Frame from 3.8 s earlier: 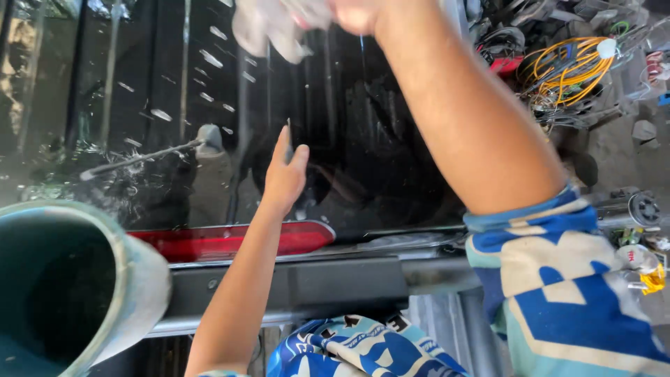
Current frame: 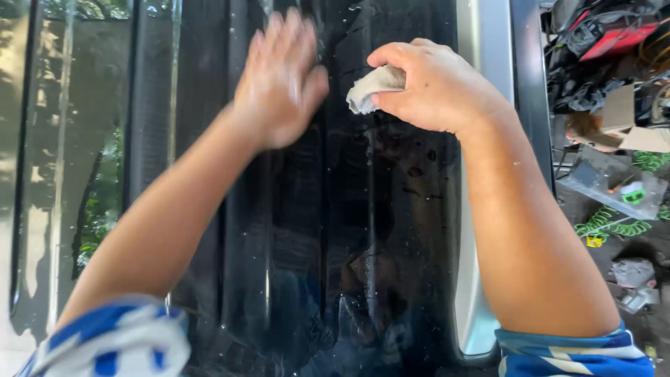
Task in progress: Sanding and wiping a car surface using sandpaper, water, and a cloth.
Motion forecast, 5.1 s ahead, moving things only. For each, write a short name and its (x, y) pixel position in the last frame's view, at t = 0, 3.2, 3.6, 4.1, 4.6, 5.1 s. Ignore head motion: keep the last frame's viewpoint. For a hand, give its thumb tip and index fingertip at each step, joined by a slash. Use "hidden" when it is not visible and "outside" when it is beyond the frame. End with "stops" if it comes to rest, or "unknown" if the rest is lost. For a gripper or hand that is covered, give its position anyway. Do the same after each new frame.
crumpled gray cloth: (375, 88) (373, 75) (360, 74) (366, 92) (121, 150) (152, 168)
small gray sandpaper sheet: hidden hidden hidden (304, 179) (287, 142) (299, 136)
right hand: (376, 100)/(373, 60) (379, 80)/(372, 34) (372, 81)/(348, 52) (368, 64)/(354, 59) (292, 136)/(279, 69) (305, 114)/(307, 97)

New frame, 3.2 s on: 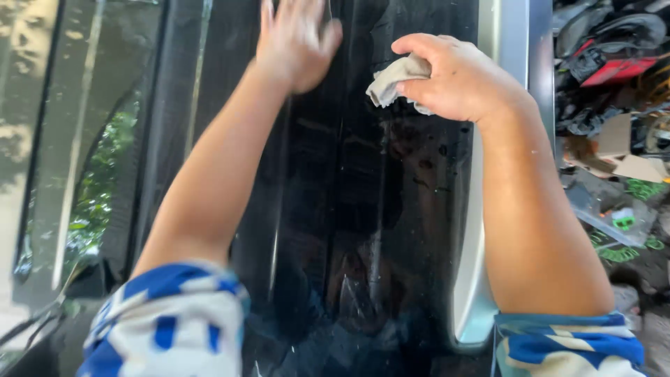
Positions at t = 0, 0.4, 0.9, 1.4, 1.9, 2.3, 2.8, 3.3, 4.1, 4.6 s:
crumpled gray cloth: (398, 82) (386, 80) (394, 96) (151, 130) (176, 151) (177, 142) (217, 114) (128, 227) (121, 229) (124, 212)
small gray sandpaper sheet: hidden hidden (323, 173) (309, 137) (319, 132) (336, 138) hidden hidden hidden outside
right hand: (404, 86)/(401, 44) (398, 87)/(377, 58) (399, 71)/(386, 65) (315, 132)/(309, 67) (327, 112)/(331, 96) (333, 131)/(338, 113) (161, 197)/(155, 157) (207, 173)/(191, 123) (184, 83)/(188, 31) outside

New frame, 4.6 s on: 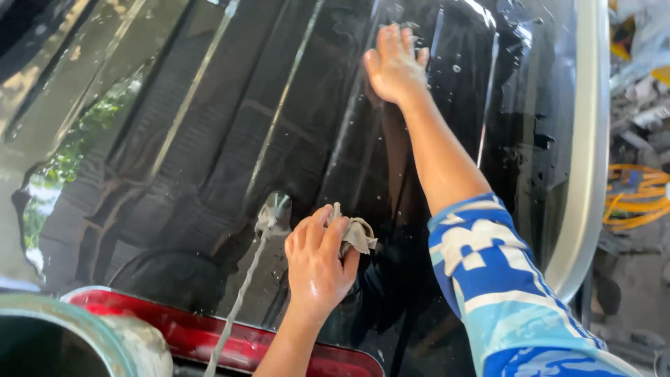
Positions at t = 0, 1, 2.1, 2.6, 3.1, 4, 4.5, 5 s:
crumpled gray cloth: (354, 231) (359, 223) (356, 222) (355, 219) (363, 225) (363, 218) (368, 222) (365, 212)
small gray sandpaper sheet: (398, 40) hidden (356, 141) (376, 128) (383, 126) (395, 124) hidden hidden
left hand: (352, 248)/(346, 219) (354, 239)/(350, 207) (352, 237)/(347, 205) (350, 239)/(347, 205) (358, 242)/(354, 209) (358, 231)/(354, 200) (362, 235)/(359, 203) (358, 225)/(353, 194)
right hand: (368, 65)/(382, 36) (369, 43)/(376, 14) (351, 162)/(348, 120) (351, 138)/(368, 101) (375, 27)/(392, 5) (380, 139)/(388, 100) unknown

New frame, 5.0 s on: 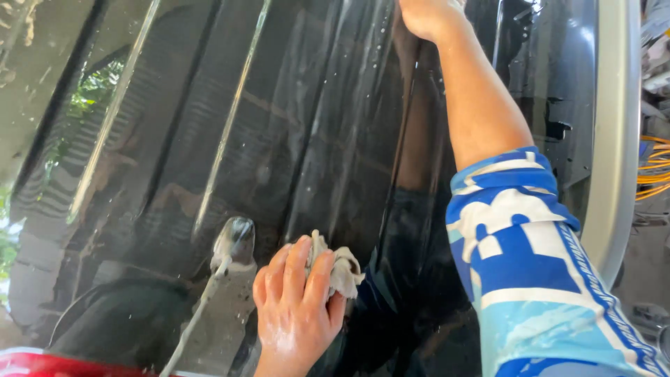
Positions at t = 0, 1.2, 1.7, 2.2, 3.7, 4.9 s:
crumpled gray cloth: (340, 268) (328, 282) (318, 288) (316, 281) (319, 281) (318, 288)
left hand: (333, 280)/(324, 248) (325, 294)/(317, 268) (317, 298)/(309, 271) (316, 293)/(307, 269) (316, 287)/(307, 263) (315, 295)/(305, 270)

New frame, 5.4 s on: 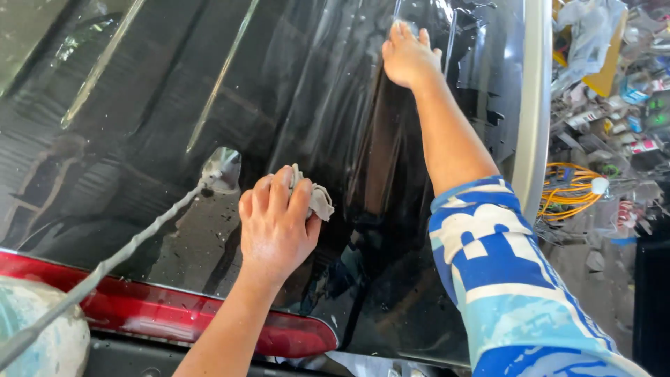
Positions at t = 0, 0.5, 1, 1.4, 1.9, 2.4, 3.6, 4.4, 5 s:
small gray sandpaper sheet: (404, 36) (390, 104) (375, 179) (389, 124) (405, 58) hidden (382, 137) hidden hidden
right hand: (385, 48)/(395, 27) (367, 157)/(376, 119) (359, 187)/(372, 148) (379, 86)/(398, 60) (383, 74)/(402, 51) (373, 136)/(392, 103) (367, 146)/(377, 109) (359, 183)/(362, 145) (355, 187)/(357, 150)

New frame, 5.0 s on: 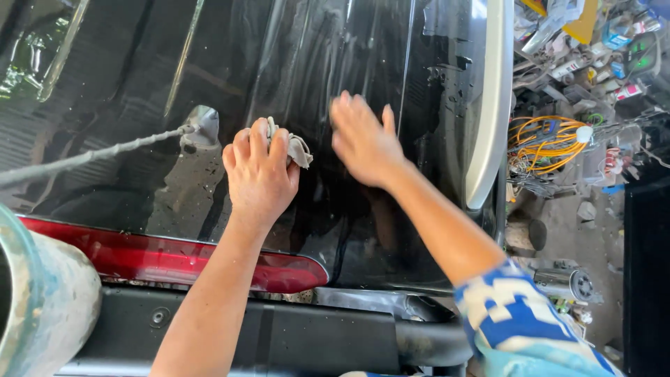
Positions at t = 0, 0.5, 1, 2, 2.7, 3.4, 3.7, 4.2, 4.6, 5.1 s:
small gray sandpaper sheet: hidden hidden (339, 174) (337, 176) (360, 170) hidden hidden hidden hidden hidden
right hand: (336, 141)/(337, 106) (325, 178)/(329, 139) (324, 196)/(330, 151) (312, 200)/(331, 157) (342, 189)/(353, 148) (361, 129)/(369, 90) (350, 153)/(361, 112) (353, 96)/(368, 60) (376, 80)/(387, 47) (382, 149)/(392, 113)

